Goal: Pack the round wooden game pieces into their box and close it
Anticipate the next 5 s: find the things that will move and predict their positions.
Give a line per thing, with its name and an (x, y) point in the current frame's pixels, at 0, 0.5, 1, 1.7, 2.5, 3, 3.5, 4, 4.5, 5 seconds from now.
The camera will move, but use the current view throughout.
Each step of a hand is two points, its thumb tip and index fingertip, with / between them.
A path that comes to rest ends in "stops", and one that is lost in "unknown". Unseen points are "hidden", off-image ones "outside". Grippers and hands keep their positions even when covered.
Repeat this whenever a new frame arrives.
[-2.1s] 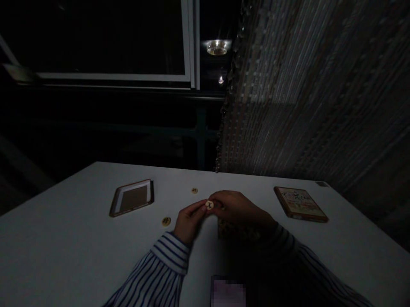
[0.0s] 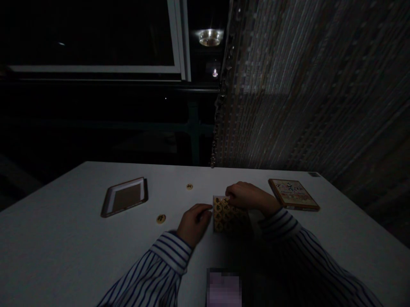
left hand: (209, 212)/(213, 208) (210, 213)/(214, 208) (210, 212)/(214, 208) (210, 213)/(214, 209) (210, 213)/(214, 209) (210, 213)/(214, 209) (208, 211)/(212, 206) (198, 196)/(196, 191) (192, 188)/(188, 181) (192, 187)/(188, 180)
right hand: (233, 200)/(229, 198) (232, 200)/(223, 199) (233, 200)/(226, 199) (232, 200)/(225, 198) (232, 200)/(225, 199) (232, 200)/(224, 199) (232, 191)/(225, 189) (226, 194)/(220, 190) (221, 198)/(220, 198) (221, 199)/(221, 199)

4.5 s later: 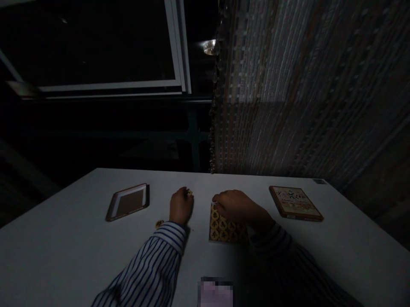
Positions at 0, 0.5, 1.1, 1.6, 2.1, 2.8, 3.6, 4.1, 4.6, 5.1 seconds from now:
round wooden game piece: (190, 193) (189, 193) (197, 193) (202, 198) (210, 208) (215, 208) (213, 205) (224, 200) (232, 203) (232, 207)
left hand: (191, 195)/(188, 187) (191, 194)/(188, 186) (199, 195)/(195, 186) (206, 200)/(201, 192) (215, 210)/(210, 204) (213, 208)/(213, 208) (211, 207)/(212, 203) (209, 210)/(208, 205) (211, 213)/(210, 207) (211, 213)/(211, 208)
right hand: (217, 206)/(216, 205) (217, 207)/(217, 207) (222, 201)/(217, 198) (224, 198)/(220, 193) (223, 201)/(218, 196) (220, 206)/(216, 204) (217, 209)/(212, 204) (227, 204)/(224, 197) (235, 208)/(233, 204) (236, 209)/(235, 207)

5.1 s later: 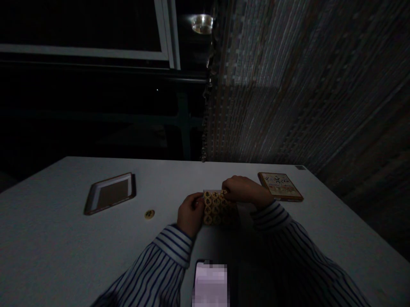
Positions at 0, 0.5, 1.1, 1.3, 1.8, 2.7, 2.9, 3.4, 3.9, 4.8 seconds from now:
left hand: (203, 199)/(203, 195) (203, 199)/(203, 195) (203, 200)/(203, 196) (202, 199)/(203, 196) (203, 200)/(204, 196) (203, 200)/(204, 197) (203, 200)/(204, 196) (203, 200)/(204, 196) (202, 199)/(202, 195) (158, 211)/(158, 203)
right hand: (228, 194)/(227, 193) (228, 194)/(226, 192) (230, 193)/(223, 192) (229, 193)/(223, 192) (229, 193)/(223, 192) (229, 193)/(222, 192) (229, 189)/(222, 184) (225, 184)/(220, 181) (223, 184)/(218, 181) (196, 190)/(194, 189)

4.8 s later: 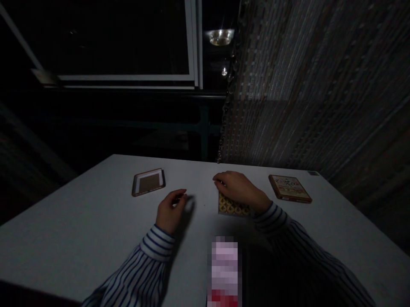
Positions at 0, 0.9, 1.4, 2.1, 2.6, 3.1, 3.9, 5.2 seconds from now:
round wooden game piece: (177, 200) (177, 200) (177, 200) (176, 199) (181, 200) (204, 192) (226, 186) (235, 184)
left hand: (187, 195)/(186, 191) (168, 202)/(169, 198) (170, 204)/(173, 199) (172, 201)/(173, 197) (181, 199)/(181, 196) (203, 192)/(203, 189) (223, 186)/(224, 184) (217, 188)/(217, 188)
right hand: (216, 182)/(214, 182) (185, 195)/(183, 193) (177, 204)/(176, 197) (175, 201)/(174, 198) (182, 205)/(181, 197) (219, 192)/(216, 183) (228, 190)/(225, 185) (236, 188)/(232, 181)

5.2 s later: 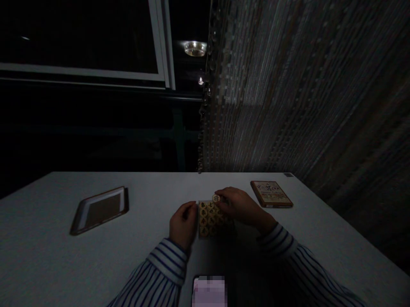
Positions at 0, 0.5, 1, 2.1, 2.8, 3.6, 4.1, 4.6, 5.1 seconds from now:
round wooden game piece: (217, 198) (225, 198) (228, 203) (227, 204) (227, 204) hidden hidden hidden hidden
clear tray of wooden pieces: (215, 219) (215, 219) (215, 219) (215, 219) (215, 219) (215, 219) (216, 218) (211, 216) (206, 213)
left hand: (196, 206)/(197, 204) (200, 212)/(200, 208) (200, 213)/(201, 208) (199, 213)/(200, 209) (198, 213)/(200, 210) (202, 216)/(200, 209) (202, 240)/(202, 217) (195, 235)/(196, 215) (190, 231)/(192, 211)
right hand: (218, 203)/(214, 194) (227, 202)/(224, 197) (227, 205)/(225, 202) (228, 205)/(225, 203) (228, 205)/(225, 204) (233, 210)/(228, 196) (234, 238)/(229, 210) (228, 234)/(223, 210) (223, 233)/(220, 208)

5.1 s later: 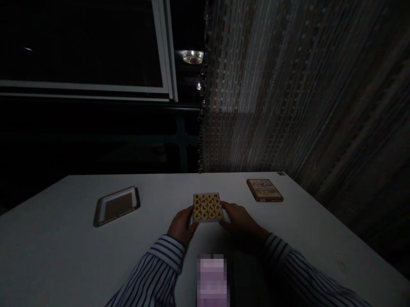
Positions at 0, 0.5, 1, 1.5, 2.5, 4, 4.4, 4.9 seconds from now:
shallow open box with white lining: (117, 206) (117, 206) (117, 206) (117, 206) (120, 203) (181, 209) (196, 210) (198, 216)
left hand: (194, 223)/(195, 206) (180, 232)/(178, 220) (128, 239)/(129, 230) (96, 223)/(93, 219) (99, 222)/(102, 218) (155, 210)/(157, 203) (172, 202)/(175, 197) (174, 207)/(175, 203)
right hand: (222, 223)/(220, 203) (219, 216)/(217, 201) (168, 212)/(166, 205) (143, 210)/(144, 207) (139, 201)/(139, 200) (209, 209)/(209, 206) (221, 218)/(217, 204) (223, 224)/(217, 216)

